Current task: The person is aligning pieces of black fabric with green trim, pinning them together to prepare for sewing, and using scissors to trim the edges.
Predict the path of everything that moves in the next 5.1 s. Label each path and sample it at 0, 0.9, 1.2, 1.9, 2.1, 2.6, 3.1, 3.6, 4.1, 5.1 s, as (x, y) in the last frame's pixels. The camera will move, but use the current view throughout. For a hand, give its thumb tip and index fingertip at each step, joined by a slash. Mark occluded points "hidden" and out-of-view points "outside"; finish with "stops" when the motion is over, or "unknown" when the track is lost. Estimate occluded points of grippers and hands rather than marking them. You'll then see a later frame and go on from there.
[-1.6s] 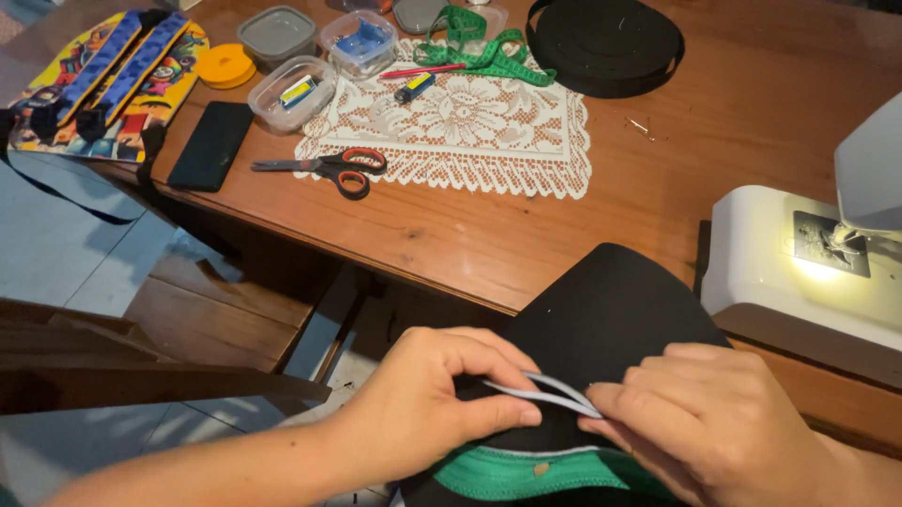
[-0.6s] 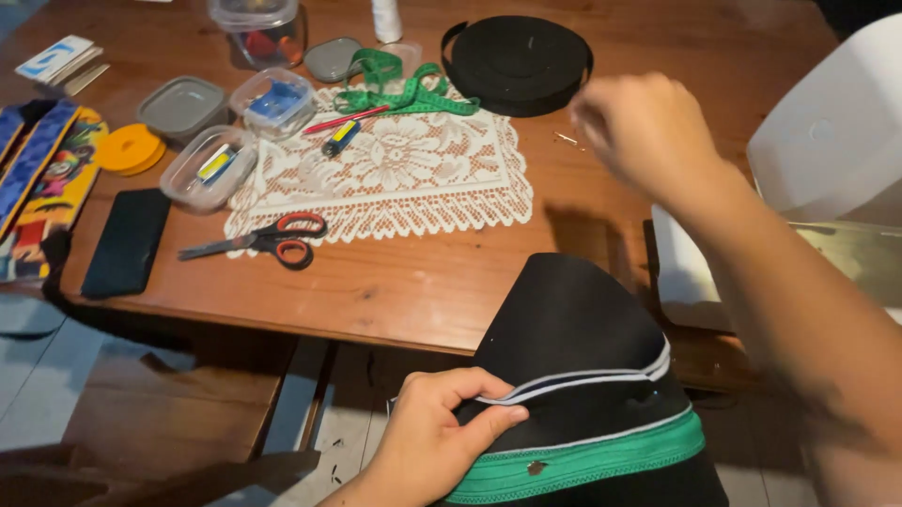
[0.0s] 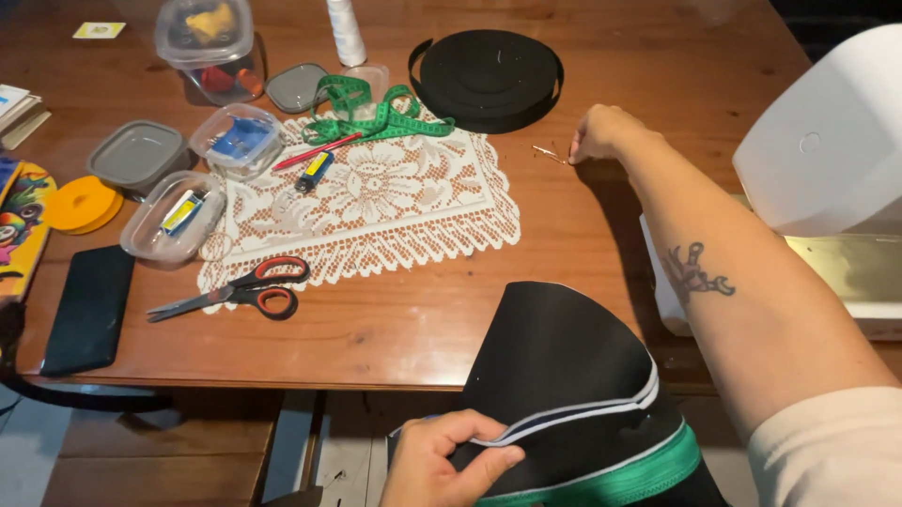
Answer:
black fabric pouch with green zipper: (571, 415) (575, 435) (575, 438) (572, 431) (576, 439) (584, 463) (590, 475) (592, 483) (594, 503) outside
metal sewing pin: (561, 155) (576, 453) (576, 462) (592, 487) (597, 495) outside outside outside outside hidden
left hand: (522, 451)/(509, 448) (553, 445)/(545, 458) (559, 445)/(546, 459) (563, 446)/(553, 442) (567, 451)/(562, 452) (575, 490)/(572, 477) outside/(596, 505) outside (581, 506)/(577, 492) outside
right hand: (572, 162)/(575, 160) (613, 473)/(614, 468) (622, 485)/(608, 462) (598, 464)/(582, 445) (603, 475)/(581, 459) (610, 497)/(618, 483) outside outside outside/(603, 491) outside

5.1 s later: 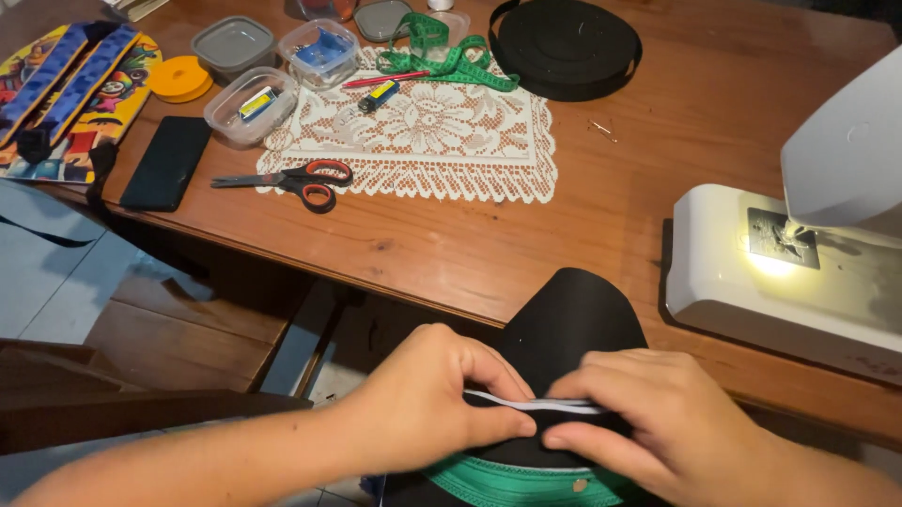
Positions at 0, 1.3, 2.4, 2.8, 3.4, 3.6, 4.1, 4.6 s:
black fabric pouch with green zipper: (547, 422) (544, 423) (548, 431) (554, 430) (535, 414) (529, 416) (521, 406) (515, 406)
left hand: (530, 430)/(532, 418) (521, 431)/(495, 434) (515, 436)/(513, 395) (535, 440)/(535, 428) (497, 440)/(471, 422) (486, 443)/(472, 429) (496, 408)/(460, 388) (496, 410)/(501, 402)
right hand: (555, 438)/(555, 413) (546, 436)/(550, 417) (587, 447)/(591, 434) (591, 444)/(595, 430) (571, 412)/(596, 403) (566, 426)/(596, 407) (580, 429)/(598, 414) (581, 421)/(594, 407)

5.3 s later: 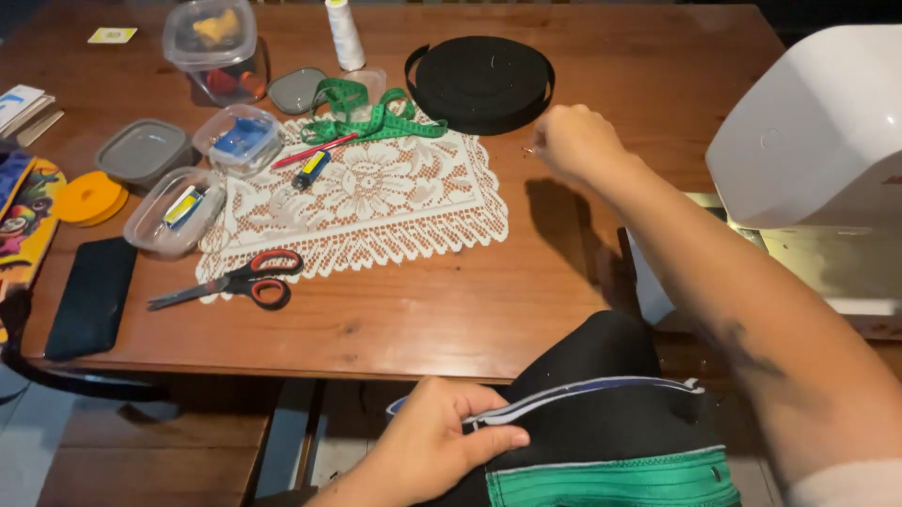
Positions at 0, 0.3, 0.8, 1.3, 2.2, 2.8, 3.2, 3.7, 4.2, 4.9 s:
black fabric pouch with green zipper: (585, 430) (575, 408) (582, 410) (563, 446) (552, 454) (557, 450) (563, 458) (569, 469) stops
metal sewing pin: (543, 149) (543, 140) (534, 137) hidden hidden hidden (570, 441) (585, 458) hidden hidden
left hand: (526, 437)/(513, 442) (509, 430)/(500, 431) (516, 411)/(499, 428) (544, 419)/(540, 426) (557, 427)/(539, 443) (559, 429)/(541, 447) (561, 439)/(569, 425) (568, 455)/(568, 448) (581, 463)/(573, 461) (569, 450)/(555, 427)
right hand: (548, 145)/(533, 152) (541, 139)/(565, 140) (559, 117)/(553, 109) (572, 435)/(550, 421) (583, 461)/(571, 446) (590, 443)/(583, 446) (595, 441)/(611, 448) (616, 461)/(623, 458) (600, 481)/(617, 467) (585, 451)/(608, 433)

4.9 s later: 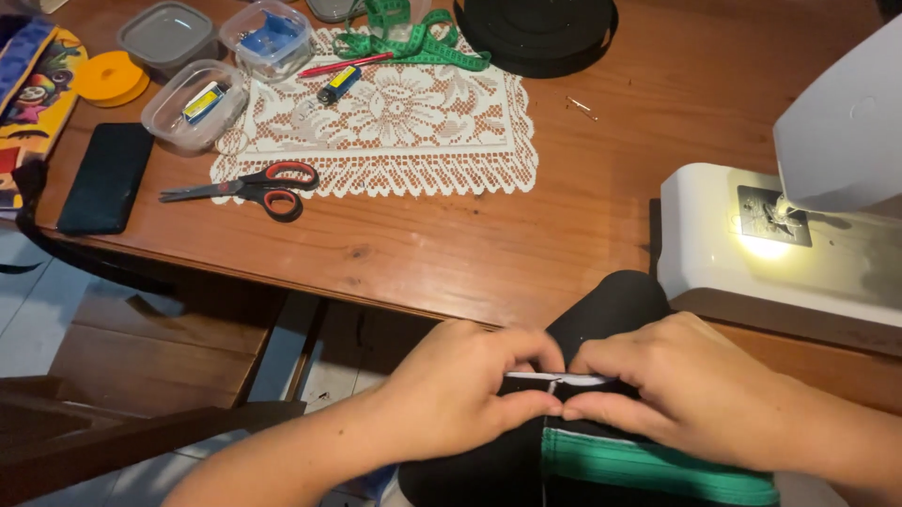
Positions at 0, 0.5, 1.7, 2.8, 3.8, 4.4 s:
black fabric pouch with green zipper: (557, 430) (542, 428) (553, 432) (584, 406) (557, 353) (567, 373)
metal sewing pin: hidden hidden hidden (637, 415) (573, 372) (600, 374)
left hand: (555, 409)/(545, 385) (520, 415)/(532, 411) (524, 453)/(495, 418) (509, 402)/(492, 395) (459, 367)/(439, 367) (480, 365)/(468, 364)
right hand: (571, 412)/(597, 401) (562, 430)/(593, 408) (573, 452)/(588, 428) (568, 322)/(585, 331) (596, 122)/(610, 124) (600, 97)/(591, 107)

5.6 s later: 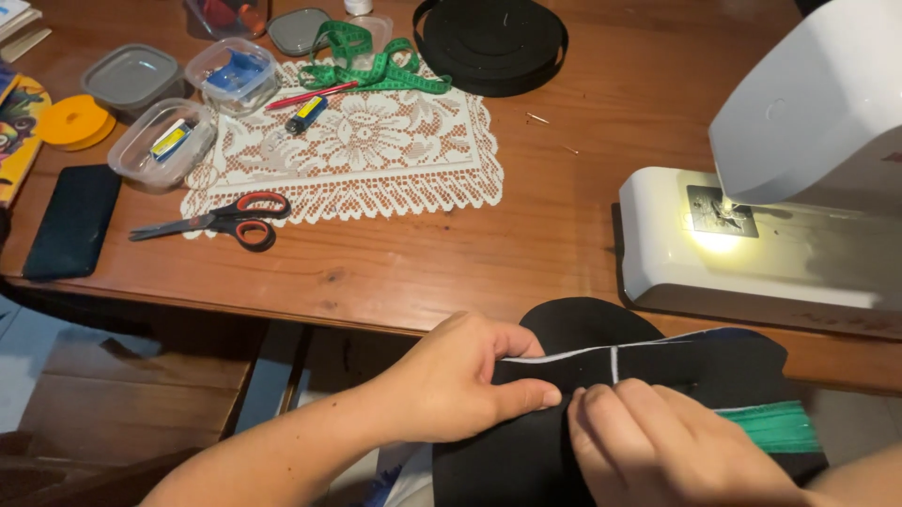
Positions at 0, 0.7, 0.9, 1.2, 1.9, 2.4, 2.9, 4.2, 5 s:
black fabric pouch with green zipper: (599, 408) (586, 412) (582, 417) (572, 418) (581, 436) (592, 441) (556, 434) stops
metal sewing pin: hidden hidden (565, 412) (580, 434) (584, 449) (581, 430) (577, 436) (543, 410) (527, 399)
left hand: (557, 397)/(526, 398) (540, 407)/(535, 390) (541, 416)/(532, 405) (547, 436)/(541, 423) (542, 436)/(555, 436) (506, 428)/(517, 410) (492, 435)/(486, 411) (467, 404)/(468, 390) (467, 393)/(466, 383)
right hand: (594, 402)/(593, 403) (579, 408)/(571, 399) (580, 420)/(576, 419) (606, 457)/(580, 450) (596, 463)/(589, 414) (609, 454)/(608, 411) (602, 454)/(578, 394) (581, 148)/(587, 128) (517, 223)/(517, 216)

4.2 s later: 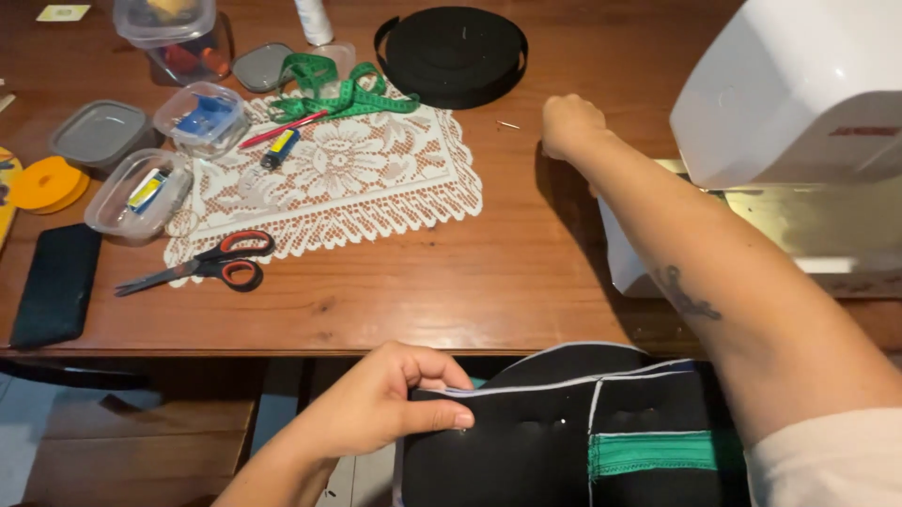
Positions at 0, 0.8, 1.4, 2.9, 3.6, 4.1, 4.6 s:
black fabric pouch with green zipper: (571, 437) (566, 439) (553, 449) (559, 446) (541, 459) (553, 469) (541, 462)
metal sewing pin: (543, 421) (539, 415) hidden hidden hidden hidden (510, 428)
metal sewing pin: hidden hidden (503, 433) hidden (511, 476) (526, 495) (456, 468)
left hand: (470, 422)/(470, 407) (468, 412)/(467, 401) (491, 430)/(472, 427) (498, 431)/(485, 418) (498, 457)/(511, 430) (520, 450)/(538, 432) (421, 443)/(420, 428)
right hand: (552, 148)/(555, 128) (496, 235)/(495, 228) (544, 443)/(541, 432) (513, 441)/(507, 425) (533, 489)/(560, 476) (550, 501)/(570, 465) (579, 419)/(603, 405)

